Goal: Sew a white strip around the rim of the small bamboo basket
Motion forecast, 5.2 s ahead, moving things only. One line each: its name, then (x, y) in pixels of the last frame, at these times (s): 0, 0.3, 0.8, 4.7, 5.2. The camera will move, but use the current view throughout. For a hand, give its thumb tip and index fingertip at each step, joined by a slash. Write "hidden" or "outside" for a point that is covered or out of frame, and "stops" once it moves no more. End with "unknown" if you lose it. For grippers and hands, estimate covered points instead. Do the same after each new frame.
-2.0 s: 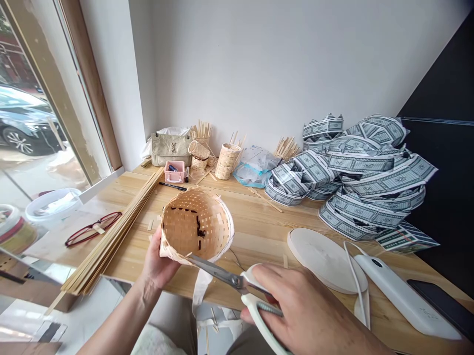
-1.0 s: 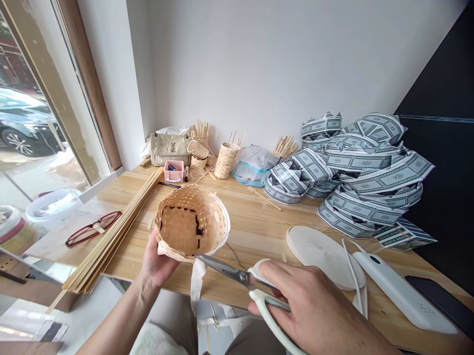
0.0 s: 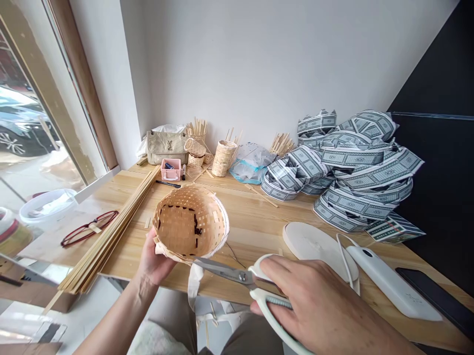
white-handled scissors: (246, 278) (244, 280) (244, 283) (270, 216) (270, 216)
white fabric strip: (195, 279) (195, 279) (197, 282) (199, 260) (199, 260)
needle with dark thread: (235, 255) (235, 255) (235, 255) (235, 243) (230, 241)
right hand: (270, 293)/(269, 295) (269, 294)/(267, 296) (263, 300)/(267, 303) (245, 253)/(240, 255) (241, 255)/(235, 258)

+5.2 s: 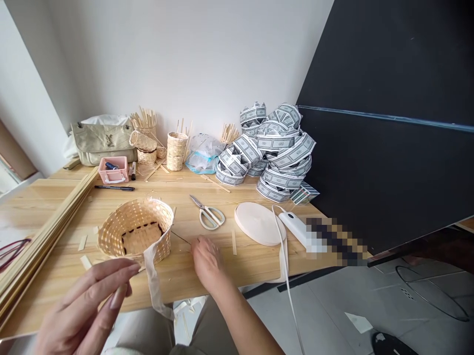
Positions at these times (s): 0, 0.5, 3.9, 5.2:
white fabric strip: (151, 268) (151, 268) (151, 268) (147, 250)
needle with dark thread: (183, 240) (194, 239) (181, 228) hidden
right hand: (198, 249)/(193, 253) (215, 230)/(215, 239) (191, 232)/(184, 222) (156, 253)/(158, 255)

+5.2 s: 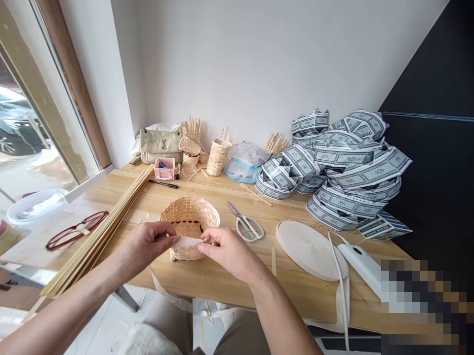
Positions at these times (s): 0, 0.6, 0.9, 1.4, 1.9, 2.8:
left hand: (179, 236)/(171, 247) (177, 242)/(173, 251) (171, 239)/(166, 250) (171, 236)/(165, 249) stops
right hand: (199, 246)/(199, 248) (190, 241)/(188, 247) (191, 245)/(192, 250) stops

